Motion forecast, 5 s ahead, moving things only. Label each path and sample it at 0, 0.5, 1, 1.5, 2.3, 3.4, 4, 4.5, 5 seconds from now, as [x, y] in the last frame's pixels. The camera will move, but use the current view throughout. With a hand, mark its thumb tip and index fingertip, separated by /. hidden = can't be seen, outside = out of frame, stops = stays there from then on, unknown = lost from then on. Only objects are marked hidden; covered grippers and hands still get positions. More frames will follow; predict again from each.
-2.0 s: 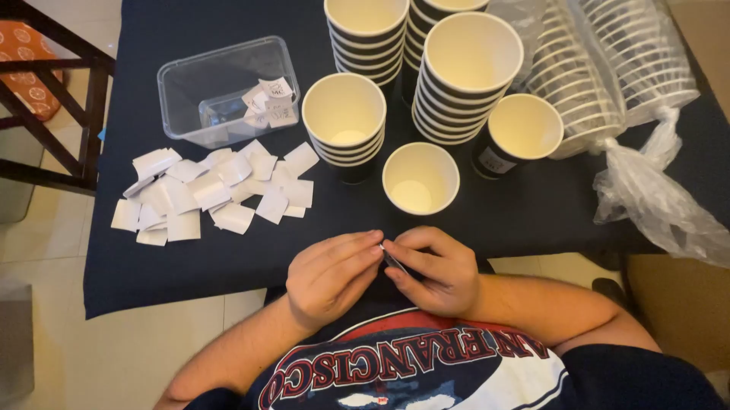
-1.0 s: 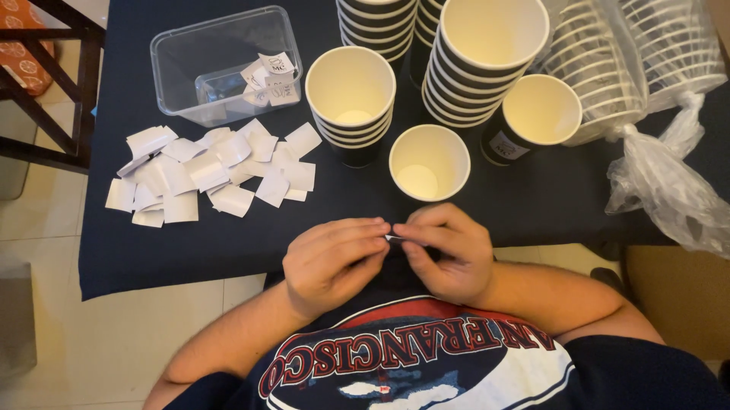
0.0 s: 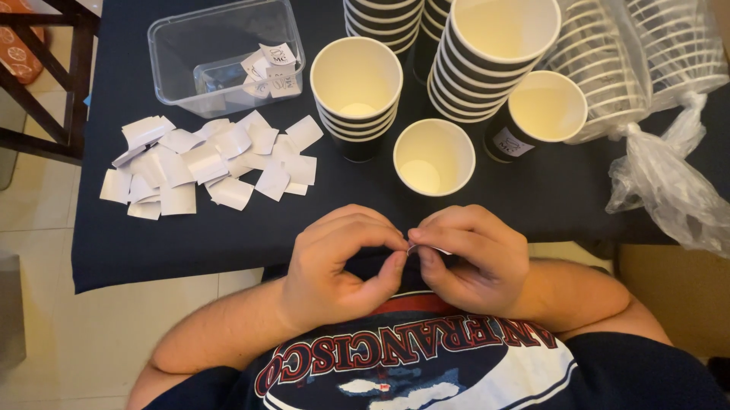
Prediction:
black paper cup: [435, 161] [435, 161] [435, 161] [435, 161] [435, 161] [404, 220] [392, 204] stops
white logo sticker: [424, 248] [434, 262] [421, 253] [410, 256] [469, 284] [475, 275] [443, 229] [416, 236] [411, 233]
white sticker backing paper: hidden hidden hidden hidden [355, 239] [309, 188] stops
left hand: [406, 252]/[406, 249] [406, 252]/[403, 252] [399, 252]/[399, 257] [396, 264]/[394, 264] [337, 223]/[350, 224] [404, 266]/[413, 198] [366, 212]/[397, 170] [369, 230]/[400, 161] [386, 235]/[391, 155]
right hand: [422, 246]/[415, 236] [413, 254]/[410, 249] [411, 252]/[405, 244] [408, 260]/[414, 238] [496, 290]/[489, 289] [479, 260]/[469, 254] [443, 236]/[450, 226] [415, 239]/[428, 234] [410, 232]/[423, 229]

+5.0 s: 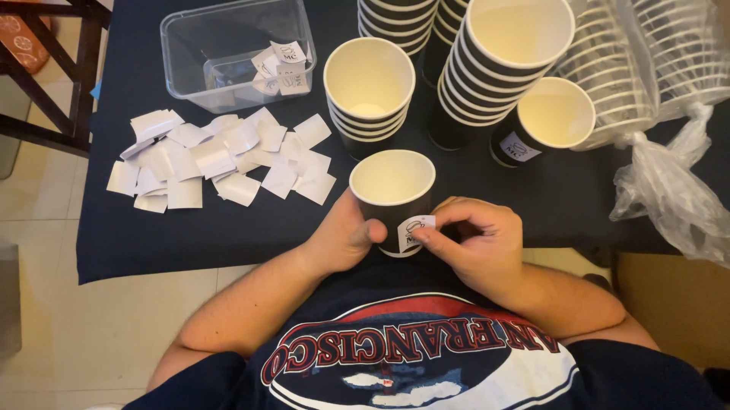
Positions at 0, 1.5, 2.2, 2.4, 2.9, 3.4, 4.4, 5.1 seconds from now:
black paper cup: [394, 200] [436, 245] [572, 113] stops
short stack of black paper cups: [370, 96] [370, 96] [366, 100] [361, 155] [386, 237] [285, 128] [385, 96] [385, 96]
black paper cup: hidden hidden hidden hidden hidden [463, 202] [445, 178] [440, 178]
left hand: [391, 234]/[397, 155] [407, 319]/[430, 183] [388, 146]/[330, 59] [357, 210]/[338, 93] [389, 296]/[389, 184] [339, 167]/[243, 85] [263, 75]/[297, 59] [242, 37]/[255, 42]
right hand: [415, 232]/[427, 229] [418, 305]/[452, 191] [565, 134]/[702, 55] [567, 201]/[615, 176] [404, 287]/[406, 199] [434, 247]/[479, 164] [418, 213]/[456, 165] [421, 220]/[458, 166]

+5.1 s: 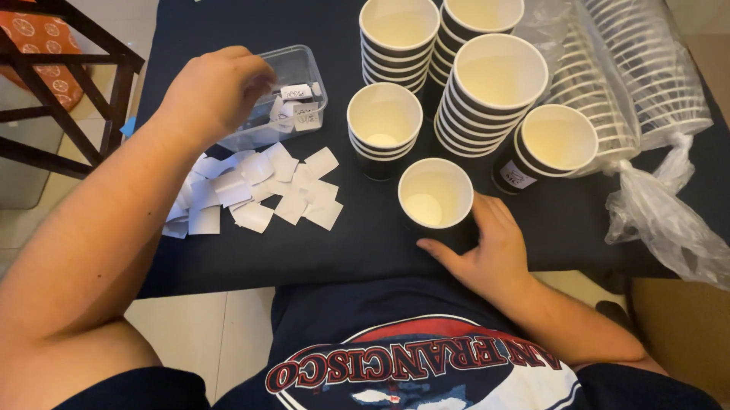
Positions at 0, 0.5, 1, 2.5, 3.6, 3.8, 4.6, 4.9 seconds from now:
white logo sticker: hidden hidden [397, 285] [424, 308] stops
left hand: [260, 82]/[271, 85] [284, 80]/[284, 82] [387, 294]/[391, 292] [392, 289]/[402, 287] [380, 292]/[400, 286] [383, 294]/[399, 287] [391, 303]/[402, 289] [391, 300]/[400, 284]
right hand: [422, 242]/[455, 191] [464, 250]/[497, 219] [417, 303]/[408, 287] [414, 300]/[418, 290] [417, 310]/[414, 296] [418, 313]/[413, 298] [421, 307]/[419, 295] [420, 302]/[417, 293]

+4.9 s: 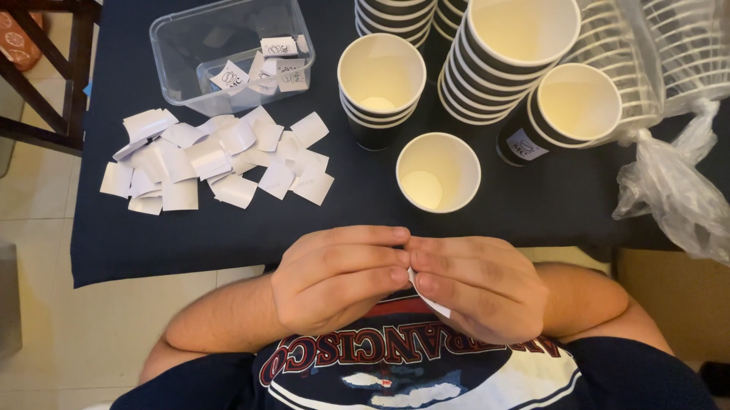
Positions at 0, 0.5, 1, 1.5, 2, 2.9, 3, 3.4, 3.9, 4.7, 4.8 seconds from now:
black paper cup: [438, 174] [438, 174] [438, 174] [438, 174] [414, 202] [390, 214] [389, 207] [374, 204] [367, 204] [361, 203] [361, 207]
white logo sticker: [428, 295] [423, 294] [415, 262] [518, 168] [495, 221] [490, 229] [492, 230] [427, 233] [417, 234] [412, 229] [408, 229]
white sticker backing paper: hidden hidden [386, 264] [304, 154] stops
left hand: [391, 287]/[403, 270] [384, 267]/[398, 268] [360, 248]/[364, 244] [268, 166]/[285, 146] [422, 253]/[403, 166] [367, 249]/[374, 146] [356, 231]/[372, 149] [327, 200]/[356, 145] [315, 215]/[337, 143] [308, 214]/[334, 144] [304, 215]/[336, 142]
right hand: [422, 286]/[420, 277] [443, 277]/[417, 260] [448, 266]/[431, 260] [514, 185]/[537, 165] [530, 234]/[498, 215] [510, 225]/[501, 215] [511, 227]/[504, 220] [435, 242]/[436, 236] [426, 232]/[425, 237] [415, 228]/[416, 233] [412, 228]/[412, 230]

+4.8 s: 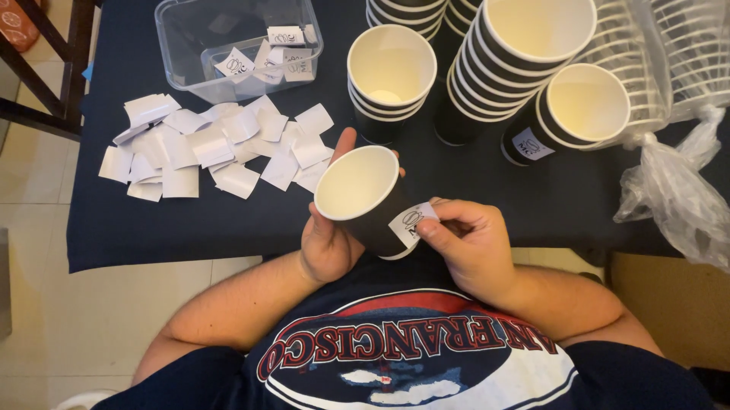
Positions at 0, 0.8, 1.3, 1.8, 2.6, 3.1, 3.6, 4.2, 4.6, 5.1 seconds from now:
short stack of black paper cups: [391, 82] [391, 82] [391, 82] [391, 82] [391, 82] [391, 82] [391, 82] [373, 119] [397, 214] [403, 246]
black paper cup: [366, 200] [368, 190] [367, 191] [366, 198] [368, 200] [406, 204] [719, 80] [610, 97] stops
white logo sticker: [413, 224] [397, 233] [394, 231] [403, 230] [398, 238] [419, 247] hidden hidden hidden hidden
left hand: [309, 206]/[343, 134] [324, 219]/[342, 135] [329, 224]/[330, 141] [346, 250]/[324, 153] [333, 246]/[326, 153] [371, 228]/[388, 147] [391, 157]/[350, 84] [365, 156]/[334, 48] [388, 274]/[393, 154] [404, 308]/[390, 188]
right hand: [416, 223]/[417, 226] [408, 231]/[410, 236] [403, 231]/[405, 231] [399, 233]/[412, 234] [405, 244]/[409, 237] [405, 265]/[452, 157] [646, 113]/outside [613, 195]/[660, 165] [422, 275]/[421, 178] [436, 299]/[449, 196]

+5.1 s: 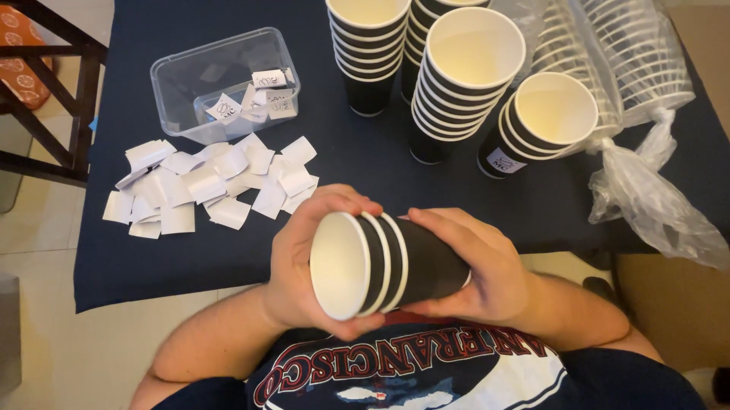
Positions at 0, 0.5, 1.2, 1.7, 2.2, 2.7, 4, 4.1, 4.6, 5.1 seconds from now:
short stack of black paper cups: [379, 264] [272, 190] [357, 136] stops
black paper cup: hidden [493, 212] [431, 189] [428, 187] [426, 186] [425, 176] stops
white logo sticker: hidden hidden hidden hidden hidden [269, 201] [401, 252] [400, 252] [401, 258] [389, 246]
left hand: [376, 321]/[355, 212] [289, 229]/[207, 140] [303, 103]/[286, 45] [265, 98]/[281, 91] [255, 86]/[248, 84] [285, 183]/[309, 191] [386, 238]/[386, 239] [387, 238]/[386, 240] [387, 244]/[383, 246] [391, 243]/[386, 244]
right hand: [414, 312]/[416, 214] [482, 259]/[548, 186] [408, 225]/[461, 164] [407, 221]/[455, 161] [405, 220]/[453, 160] [422, 236]/[484, 186] [396, 252]/[391, 246] [396, 251]/[391, 247] [393, 260]/[386, 252] [393, 257]/[388, 251]

